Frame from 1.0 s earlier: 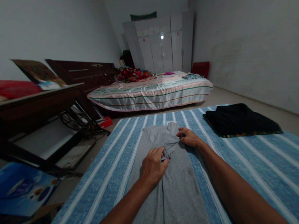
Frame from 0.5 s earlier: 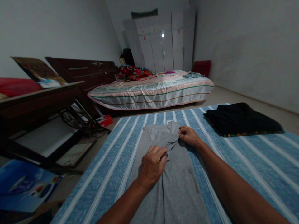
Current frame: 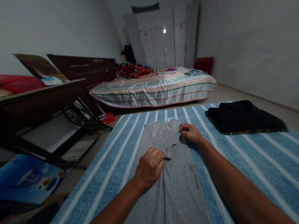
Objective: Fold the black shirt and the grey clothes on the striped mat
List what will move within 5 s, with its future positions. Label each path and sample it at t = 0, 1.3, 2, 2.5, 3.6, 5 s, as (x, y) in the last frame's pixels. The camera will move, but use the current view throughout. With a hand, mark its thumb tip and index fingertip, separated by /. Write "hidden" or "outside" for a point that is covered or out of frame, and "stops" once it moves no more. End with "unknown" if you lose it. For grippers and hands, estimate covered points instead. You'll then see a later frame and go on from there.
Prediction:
grey T-shirt: (168, 174) (165, 180) stops
left hand: (161, 159)/(165, 161) (161, 161)/(159, 162) (157, 160)/(159, 163) (159, 160)/(161, 164) (158, 161)/(158, 159) (159, 164)/(161, 164)
right hand: (183, 133)/(180, 132) (168, 152)/(167, 154) (167, 154)/(159, 152) (163, 151)/(166, 155) (162, 154)/(165, 154) (165, 153)/(171, 156)

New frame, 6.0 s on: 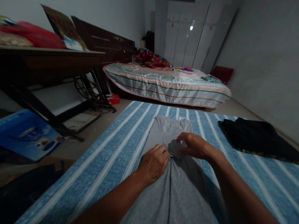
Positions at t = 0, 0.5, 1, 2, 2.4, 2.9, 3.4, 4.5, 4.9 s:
grey T-shirt: (171, 175) (169, 172) (166, 170) (165, 167) (166, 167) (166, 167) (166, 167) (166, 166) (166, 169)
left hand: (166, 158)/(167, 161) (165, 159)/(167, 162) (160, 139)/(159, 132) (168, 127)/(164, 124) (160, 122)/(161, 122) (158, 120)/(155, 119) (158, 117)/(157, 116) (156, 124)/(160, 122) (157, 124)/(160, 123)
right hand: (179, 150)/(177, 142) (169, 153)/(168, 140) (164, 153)/(165, 139) (162, 155)/(163, 143) (163, 155)/(163, 144) (163, 154)/(163, 143) (163, 153)/(163, 144) (163, 153)/(164, 144) (171, 139)/(169, 135)

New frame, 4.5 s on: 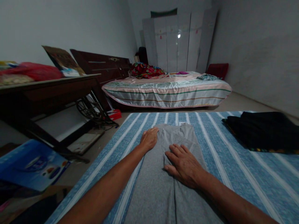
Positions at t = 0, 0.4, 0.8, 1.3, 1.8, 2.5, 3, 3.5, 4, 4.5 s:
grey T-shirt: (171, 182) (173, 184) (176, 185) (178, 186) (178, 187) (180, 187) (181, 187) stops
right hand: (165, 168)/(165, 156) (171, 150)/(169, 145) (165, 128)/(166, 130) (165, 130)/(166, 129) (162, 129)/(165, 130) (155, 124)/(158, 125) (155, 130)/(158, 130) (155, 132)/(158, 130) (153, 130)/(157, 129) (155, 128)/(157, 127)

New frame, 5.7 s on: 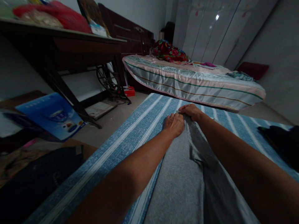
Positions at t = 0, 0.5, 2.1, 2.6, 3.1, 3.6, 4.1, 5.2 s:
left hand: (181, 120)/(180, 119) (181, 120)/(183, 120) (180, 121)/(179, 116) (179, 121)/(178, 112) (178, 119)/(178, 112) (179, 117)/(179, 113) (181, 119)/(182, 114) (181, 121)/(181, 120)

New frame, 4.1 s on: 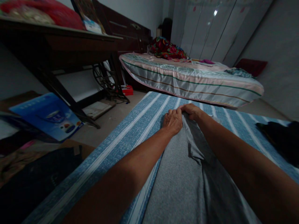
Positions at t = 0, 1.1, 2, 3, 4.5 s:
grey T-shirt: (198, 175) (197, 176) (195, 177) (193, 172) (189, 170)
left hand: (179, 117)/(180, 112) (179, 119)/(180, 118) (181, 119)/(182, 117) (183, 119)/(184, 115) (187, 116)/(185, 114)
right hand: (178, 111)/(178, 109) (180, 111)/(179, 108) (185, 116)/(187, 114) (214, 133)/(212, 131) (223, 138)/(217, 132)

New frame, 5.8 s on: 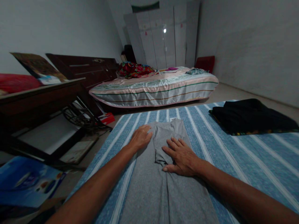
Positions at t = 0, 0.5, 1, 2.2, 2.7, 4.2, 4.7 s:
grey T-shirt: (165, 177) (166, 177) (166, 178) (165, 177) (166, 176) (170, 189) outside
left hand: (152, 134)/(153, 130) (159, 161)/(161, 163) (156, 163)/(158, 167) (160, 153)/(163, 151) (167, 139)/(164, 136) (166, 166)/(165, 153) outside
right hand: (163, 172)/(162, 148) (164, 172)/(163, 148) (163, 174)/(163, 148) (164, 165)/(163, 149) (164, 165)/(162, 147) (174, 149)/(177, 141) outside

